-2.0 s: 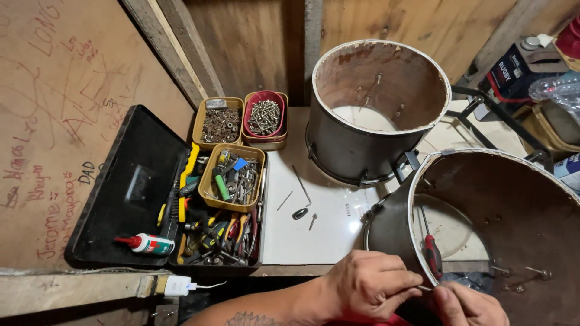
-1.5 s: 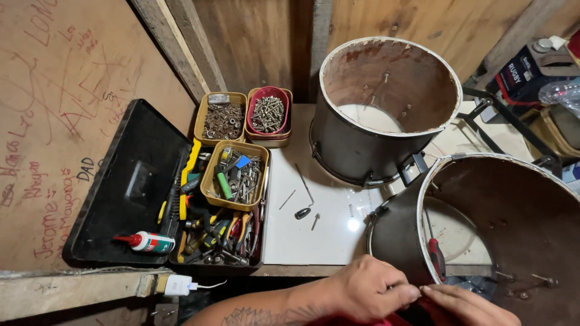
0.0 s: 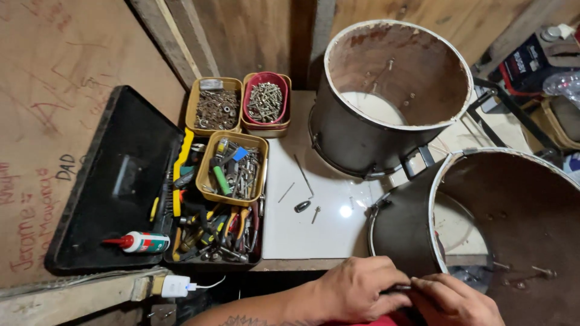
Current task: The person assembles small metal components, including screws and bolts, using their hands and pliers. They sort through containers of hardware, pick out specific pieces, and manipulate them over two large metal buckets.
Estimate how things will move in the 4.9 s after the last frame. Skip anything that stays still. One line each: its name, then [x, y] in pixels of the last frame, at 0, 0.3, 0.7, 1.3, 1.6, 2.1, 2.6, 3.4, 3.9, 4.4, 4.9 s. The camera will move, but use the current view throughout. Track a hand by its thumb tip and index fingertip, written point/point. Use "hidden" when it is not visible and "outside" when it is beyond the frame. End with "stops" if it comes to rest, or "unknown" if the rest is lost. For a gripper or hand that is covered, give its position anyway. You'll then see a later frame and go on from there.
long metal bolt: [401, 287] [403, 289] [405, 292] [417, 294] [414, 292] [404, 286] hidden hidden [390, 275] hidden hidden
left hand: [409, 301]/[409, 284] [413, 292]/[394, 295] [419, 303]/[409, 285] [417, 299]/[417, 292] [415, 289]/[397, 292] [422, 299]/[413, 281] [424, 299]/[416, 293] [416, 287]/[391, 298] [396, 262]/[376, 272] [211, 165]/[197, 178] [211, 186]/[212, 194]
right hand: [415, 296]/[413, 281] [420, 300]/[413, 284] [424, 301]/[421, 284] [427, 301]/[425, 289] [425, 295]/[421, 286] [428, 295]/[420, 282] [427, 298]/[421, 287] [424, 295]/[419, 284] [428, 290]/[432, 280] [436, 283]/[450, 277] [446, 280]/[457, 272]

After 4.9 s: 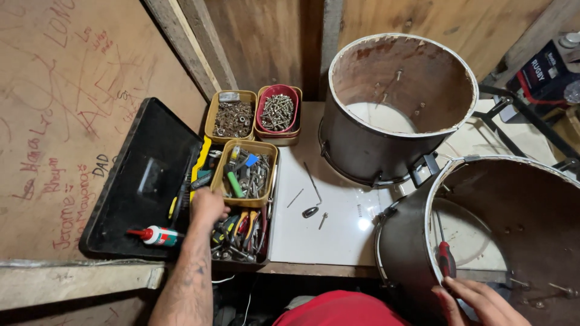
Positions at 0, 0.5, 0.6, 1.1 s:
yellow tub of assorted bits and small tools: [245, 173] [244, 205] stops
left hand: [221, 188]/[223, 196] [220, 235]/[220, 234] [219, 233]/[216, 231] [250, 235]/[269, 224]
right hand: [436, 282]/[446, 274] [445, 290]/[449, 279] [444, 289]/[449, 277] [453, 296]/[459, 283]

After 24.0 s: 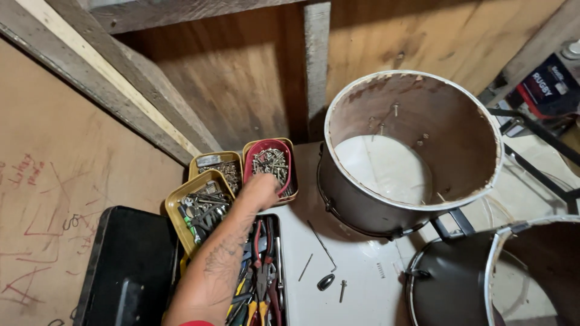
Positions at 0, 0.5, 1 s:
red tub of silver screws: [269, 167] [274, 183] [350, 287]
left hand: [276, 197]/[277, 195] [285, 215]/[286, 211] outside

